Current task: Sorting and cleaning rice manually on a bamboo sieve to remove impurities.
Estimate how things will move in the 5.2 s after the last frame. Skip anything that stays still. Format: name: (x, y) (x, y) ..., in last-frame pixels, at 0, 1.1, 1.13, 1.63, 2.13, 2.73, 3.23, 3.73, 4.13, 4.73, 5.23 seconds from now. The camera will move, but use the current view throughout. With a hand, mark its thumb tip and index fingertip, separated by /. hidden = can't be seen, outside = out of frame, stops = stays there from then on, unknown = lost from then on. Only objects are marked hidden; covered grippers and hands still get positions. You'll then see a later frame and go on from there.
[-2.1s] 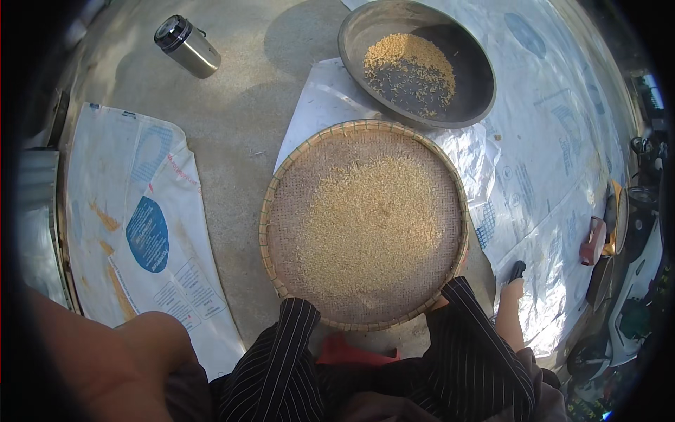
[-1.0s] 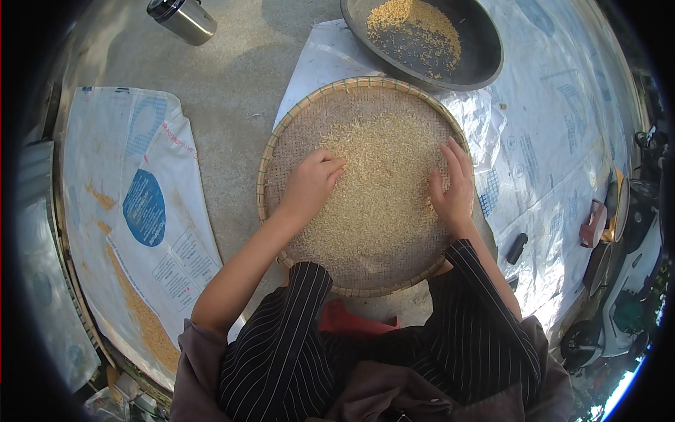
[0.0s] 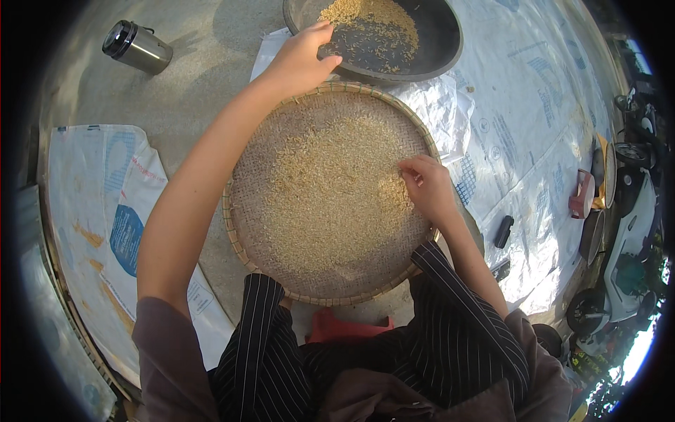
left hand: (336, 56)/(332, 36) (344, 178)/(349, 160) (345, 178)/(350, 160) (350, 166)/(349, 160) (324, 181)/(325, 180) (294, 137)/(294, 131) (287, 144)/(286, 141) (327, 44)/(319, 29) (304, 155)/(302, 149) (287, 188)/(289, 181) (302, 165)/(299, 165)
right hand: (407, 171)/(402, 165) (364, 210)/(361, 181) (367, 210)/(364, 183) (384, 183)/(382, 171) (368, 178)/(368, 173) (397, 101)/(393, 90) (366, 117)/(374, 91) (336, 173)/(347, 131) (347, 233)/(337, 195) (369, 180)/(370, 148) (396, 173)/(394, 147)

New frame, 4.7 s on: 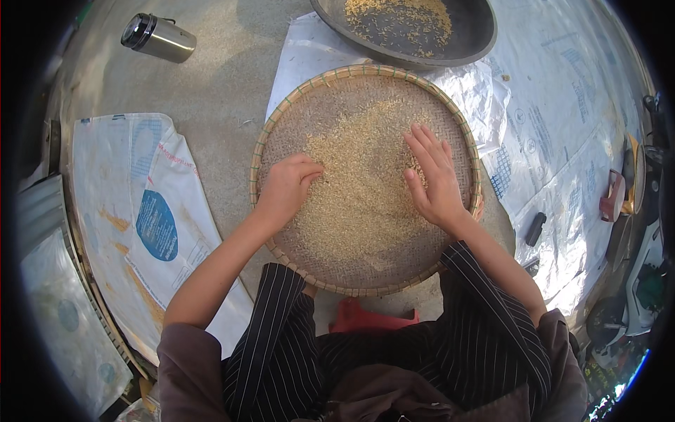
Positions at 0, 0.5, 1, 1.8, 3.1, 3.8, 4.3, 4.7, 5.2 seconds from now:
left hand: (317, 176)/(319, 169) (334, 151)/(330, 151) (349, 98)/(348, 82) (320, 170)/(315, 164) (379, 140)/(375, 134) (401, 71)/(398, 61) (425, 122)/(426, 110) (420, 154)/(424, 146) (402, 157)/(406, 122)
right hand: (408, 170)/(409, 134) (438, 162)/(436, 134) (432, 163)/(430, 136) (415, 159)/(413, 138) (458, 159)/(458, 138) unknown

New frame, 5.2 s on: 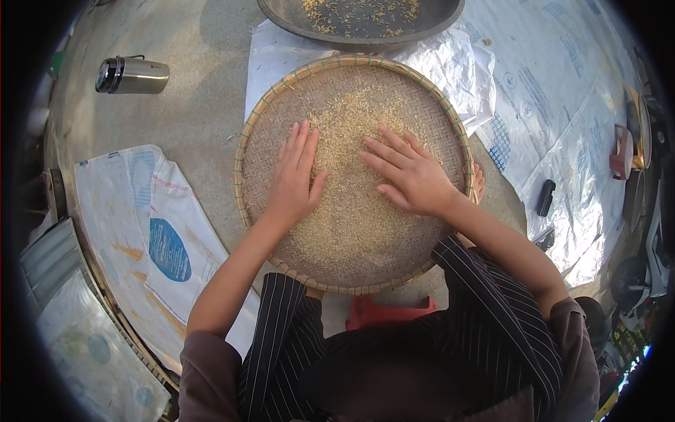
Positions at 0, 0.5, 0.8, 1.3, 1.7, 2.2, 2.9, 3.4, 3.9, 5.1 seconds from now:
left hand: (325, 170)/(317, 130) (383, 258)/(404, 212) (369, 234)/(382, 188) (361, 181)/(347, 131) (382, 248)/(398, 200) (355, 206)/(365, 172) (406, 191)/(411, 178) (426, 195)/(425, 186) (433, 162)/(431, 159) (423, 137)/(426, 122)
right hand: (379, 190)/(363, 156) (391, 148)/(384, 114) (420, 144)/(415, 112) (436, 138)/(433, 124) (434, 137)/(431, 123) (425, 179)/(422, 170) (431, 189)/(431, 184) (447, 168)/(449, 163) (489, 70)/(485, 43) (473, 166)/(471, 156)

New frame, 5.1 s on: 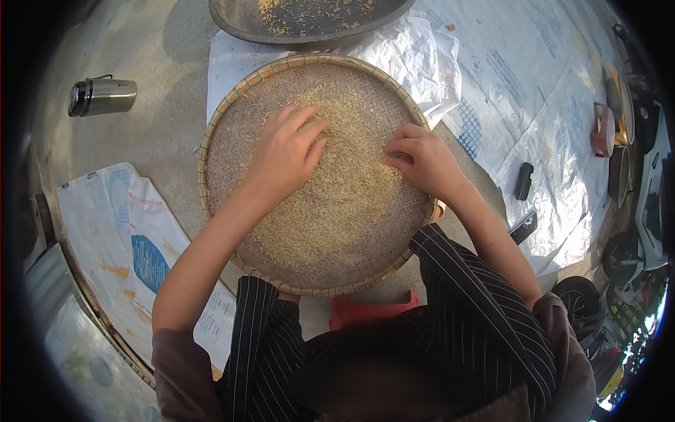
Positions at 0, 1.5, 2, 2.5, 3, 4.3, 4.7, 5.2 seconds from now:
round woven bamboo sieve with rice: (319, 175) (319, 175) (238, 206) (145, 235) (93, 277) (108, 269) (149, 250) (152, 234)
left hand: (320, 140)/(323, 123) (268, 279)/(276, 238) (163, 249)/(154, 239) (106, 263)/(108, 254) (72, 284)/(79, 282) (74, 271)/(82, 275) (101, 261)/(109, 267) (106, 263)/(115, 269)
right hand: (392, 162)/(390, 152) (256, 168)/(246, 127) (249, 193)/(236, 145) (246, 170)/(282, 182) (140, 261)/(170, 273) (197, 236)/(226, 234) (254, 207)/(279, 199) (286, 168)/(304, 155)

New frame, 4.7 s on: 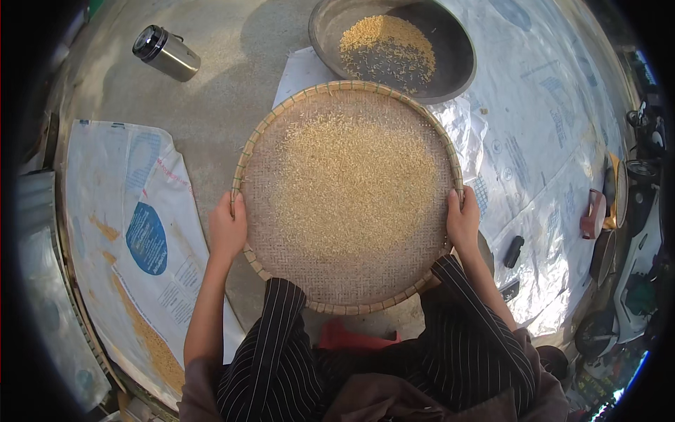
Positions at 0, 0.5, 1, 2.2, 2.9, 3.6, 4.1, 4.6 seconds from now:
round woven bamboo sieve with rice: (348, 197) (369, 186) (360, 204) (378, 177) (354, 198) (363, 201) (381, 186) (365, 199)
left hand: (235, 194)/(233, 204) (254, 197)/(252, 207) (263, 205)/(262, 216) (281, 208)/(281, 224) (243, 222)/(246, 234) (273, 222)/(273, 232) (290, 206)/(287, 221) (270, 210)/(269, 226)
right hand: (448, 191)/(451, 192) (473, 179)/(472, 177) (463, 189)/(464, 183) (499, 190)/(499, 179) (473, 192)/(475, 176) (468, 190)/(474, 177) (488, 179)/(490, 166) (477, 188)/(479, 176)

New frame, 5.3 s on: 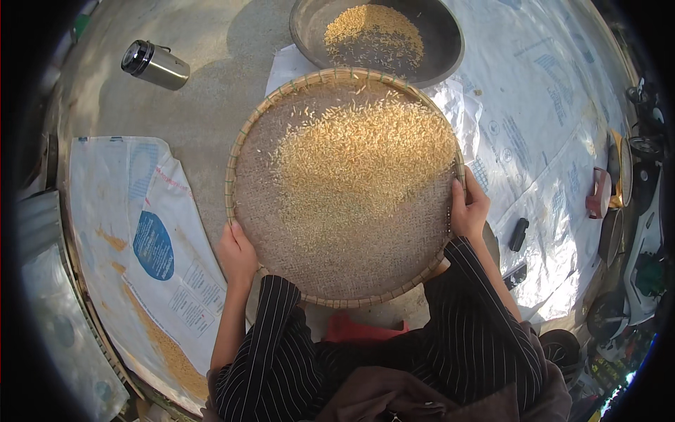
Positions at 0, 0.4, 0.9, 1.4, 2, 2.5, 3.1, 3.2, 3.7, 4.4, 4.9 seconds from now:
round woven bamboo sieve with rice: (345, 188) (324, 196) (304, 206) (296, 199) (347, 194) stops
left hand: (230, 225)/(236, 236) (219, 218)/(223, 230) (207, 233)/(212, 244) (218, 202)/(211, 191) (319, 141)/(319, 132) (325, 142)/(323, 137) (354, 135)/(352, 131) (356, 134)/(355, 131) (372, 66)/(371, 52) (356, 138)/(352, 134) (360, 70)/(361, 57)
right hand: (458, 182)/(465, 165) (442, 178)/(448, 161) (427, 193)/(430, 175) (400, 166)/(402, 150) (337, 135)/(331, 131) (353, 128)/(347, 129) (388, 44)/(390, 30) (386, 76)/(383, 67) (382, 133)/(379, 129) (403, 41)/(400, 33) (369, 128)/(363, 123)

